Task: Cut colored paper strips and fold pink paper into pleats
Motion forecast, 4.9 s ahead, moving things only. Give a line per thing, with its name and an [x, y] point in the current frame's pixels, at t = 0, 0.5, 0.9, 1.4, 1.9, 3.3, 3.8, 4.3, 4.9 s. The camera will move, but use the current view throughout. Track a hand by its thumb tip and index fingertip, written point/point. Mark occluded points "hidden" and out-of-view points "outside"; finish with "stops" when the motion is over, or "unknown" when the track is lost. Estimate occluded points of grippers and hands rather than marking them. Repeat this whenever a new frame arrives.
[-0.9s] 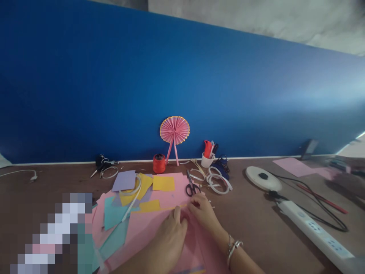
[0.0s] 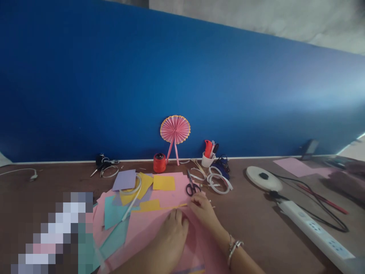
pink paper sheet with striped edges: [163, 240] [163, 240] [163, 240] [163, 240] [163, 240] [160, 235] [152, 227] [154, 231] [155, 239]
left hand: [180, 236]/[186, 225] [180, 237]/[185, 227] [179, 234]/[185, 225] [185, 236]/[189, 220] [186, 238]/[188, 218] [183, 228]/[187, 215] [175, 208]/[186, 200] [178, 201]/[187, 196] [181, 204]/[184, 207]
right hand: [191, 202]/[194, 209] [191, 203]/[193, 209] [192, 204]/[194, 209] [191, 203]/[192, 209] [192, 205]/[192, 209] [190, 202]/[189, 205] [188, 201]/[190, 207] [187, 203]/[188, 208] [188, 204]/[186, 207]

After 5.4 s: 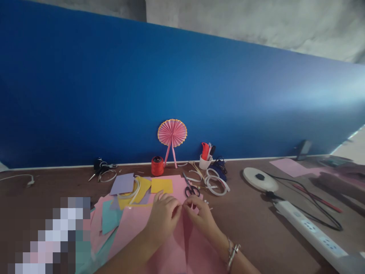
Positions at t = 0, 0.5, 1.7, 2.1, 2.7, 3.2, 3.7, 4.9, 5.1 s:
purple paper square: [122, 184] [122, 184] [126, 183] [132, 181] [149, 178] [161, 183] [152, 174] [157, 177] [157, 177]
black-handled scissors: [190, 189] [190, 189] [190, 189] [190, 189] [191, 182] [179, 184] [177, 190] [176, 187] [176, 187]
pink paper sheet with striped edges: [153, 242] [152, 240] [160, 229] stops
left hand: [178, 207]/[182, 212] [177, 203]/[183, 207] [121, 186]/[129, 176] unknown
right hand: [186, 206]/[185, 211] [193, 194]/[195, 201] [194, 202]/[195, 205] [197, 193]/[194, 192] [192, 180]/[189, 173] [171, 184]/[175, 177] [171, 192]/[170, 185] [169, 190]/[169, 187] [168, 190]/[169, 187]

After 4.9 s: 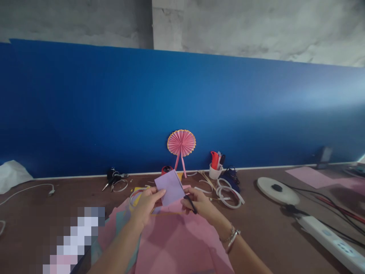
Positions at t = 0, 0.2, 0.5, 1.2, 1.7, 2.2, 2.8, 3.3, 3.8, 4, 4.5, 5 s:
purple paper square: [169, 187] [169, 187] [170, 188] [169, 187] [169, 188] [169, 187] [169, 188] [172, 192] [172, 200] [161, 192] [151, 189] [147, 192]
black-handled scissors: [188, 198] [188, 198] [187, 198] [187, 198] [187, 198] [187, 198] [187, 198] [187, 197] [190, 206] [196, 202] [203, 195] [205, 199]
pink paper sheet with striped edges: [173, 243] [173, 243] [173, 243] [173, 243] [173, 243] [173, 243] [173, 243] [173, 243] [173, 243] [173, 243] [173, 243] [190, 251]
left hand: [168, 190]/[169, 190] [168, 189]/[169, 189] [168, 190]/[169, 190] [167, 190]/[168, 190] [167, 190]/[168, 190] [167, 190]/[168, 190] [168, 191]/[168, 191] [170, 193]/[171, 193] [171, 199]/[170, 199] [158, 192]/[156, 186] [155, 200]/[158, 194] [195, 269]/[196, 232]
right hand: [181, 202]/[180, 199] [180, 201]/[180, 198] [181, 201]/[181, 198] [180, 201]/[179, 197] [179, 202]/[179, 197] [179, 202]/[179, 198] [180, 203]/[180, 198] [181, 203]/[181, 198] [184, 210]/[184, 207] [188, 203]/[190, 202] [204, 198]/[204, 197] [183, 198]/[185, 203]

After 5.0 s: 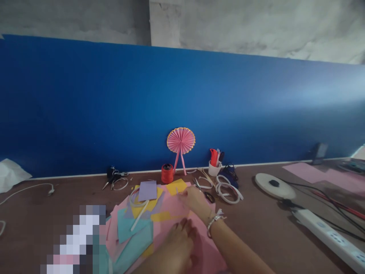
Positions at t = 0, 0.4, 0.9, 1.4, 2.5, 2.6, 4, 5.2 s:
pink paper sheet with striped edges: [191, 247] [188, 247] [185, 252] stops
thin purple paper strip: [178, 196] [177, 196] [164, 208] [161, 216] [161, 222] [161, 222] [166, 220] [161, 222]
left hand: [196, 263]/[196, 228] [179, 227]/[184, 228] [158, 206]/[159, 210] [151, 218]/[154, 222] [150, 221]/[153, 226] [150, 221]/[153, 226] [155, 228]/[166, 223] [149, 211]/[154, 203]
right hand: [183, 195]/[186, 200] [182, 199]/[179, 201] [176, 213]/[171, 214] [172, 216]/[167, 214] [171, 218]/[167, 217] [171, 218]/[167, 217] [177, 215]/[169, 213] [206, 193]/[203, 189]

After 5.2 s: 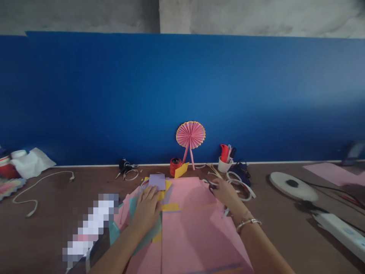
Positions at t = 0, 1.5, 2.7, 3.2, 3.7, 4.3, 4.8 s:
purple paper square: [157, 182] [179, 193] [160, 187] stops
black-handled scissors: [214, 188] [196, 192] [185, 203] stops
left hand: [158, 202]/[162, 194] [178, 221]/[186, 214] [158, 191]/[154, 200] stops
right hand: [215, 189]/[211, 185] [188, 189]/[188, 185] [176, 209]/[178, 207] stops

